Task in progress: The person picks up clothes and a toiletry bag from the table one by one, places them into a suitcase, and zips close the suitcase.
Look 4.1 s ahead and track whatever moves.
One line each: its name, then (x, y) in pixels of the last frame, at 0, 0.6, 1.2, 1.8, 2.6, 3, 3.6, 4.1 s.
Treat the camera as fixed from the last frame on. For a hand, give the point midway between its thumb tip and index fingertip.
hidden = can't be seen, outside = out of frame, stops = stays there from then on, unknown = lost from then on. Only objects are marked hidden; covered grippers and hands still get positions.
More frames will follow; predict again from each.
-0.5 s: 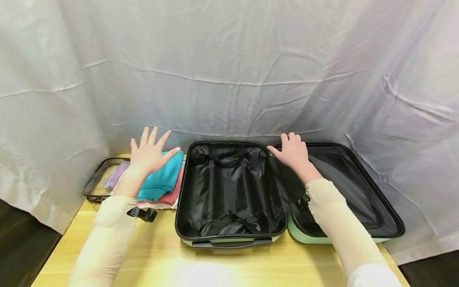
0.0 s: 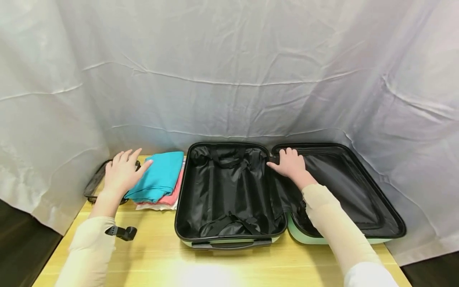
left hand: (147, 154) (149, 164) (152, 167) (153, 173) (157, 170) (156, 169) (165, 170) (162, 167)
right hand: (276, 158) (273, 166) stops

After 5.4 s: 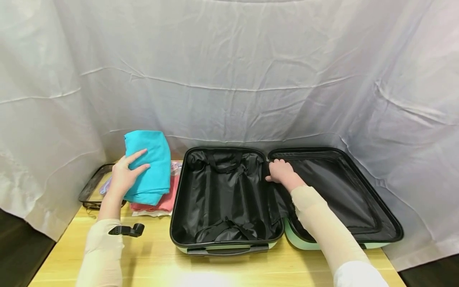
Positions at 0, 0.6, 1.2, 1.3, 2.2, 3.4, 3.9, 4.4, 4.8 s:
folded turquoise garment: (148, 167) (155, 163) (163, 162) (165, 163) (195, 173) (204, 190) stops
left hand: (149, 157) (154, 154) (162, 152) (164, 152) (195, 161) (207, 177) (207, 180) stops

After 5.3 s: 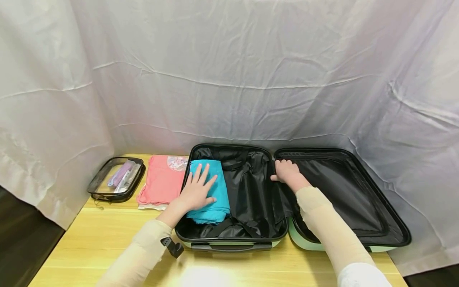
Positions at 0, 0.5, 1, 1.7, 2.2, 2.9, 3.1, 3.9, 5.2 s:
left hand: (218, 187) (220, 196) unknown

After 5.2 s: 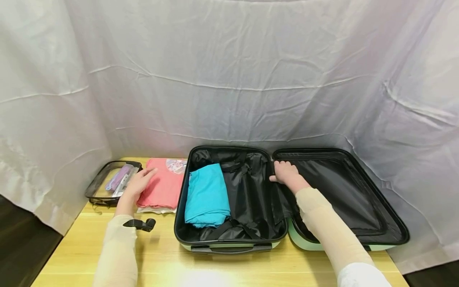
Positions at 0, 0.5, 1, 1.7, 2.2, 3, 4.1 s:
left hand: (157, 168) (164, 173) (165, 176) (167, 177) (167, 174) (168, 172) (169, 176)

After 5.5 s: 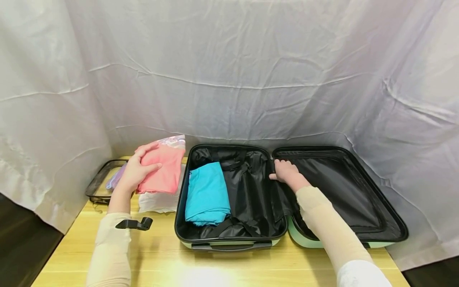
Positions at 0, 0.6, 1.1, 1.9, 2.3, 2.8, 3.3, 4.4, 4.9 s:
folded pink printed shirt: (161, 165) (178, 164) (195, 164) (208, 169) (212, 174) (215, 183) (215, 183) (211, 189) (212, 190)
left hand: (162, 153) (181, 151) (198, 151) (211, 155) (216, 159) (222, 169) (222, 171) (210, 176) (216, 175)

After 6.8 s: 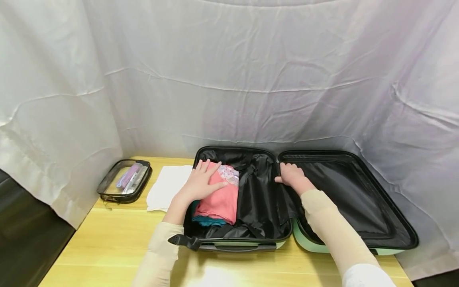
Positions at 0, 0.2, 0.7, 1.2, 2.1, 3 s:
left hand: (224, 172) (218, 169) (193, 169) (175, 169) (168, 174) (171, 178)

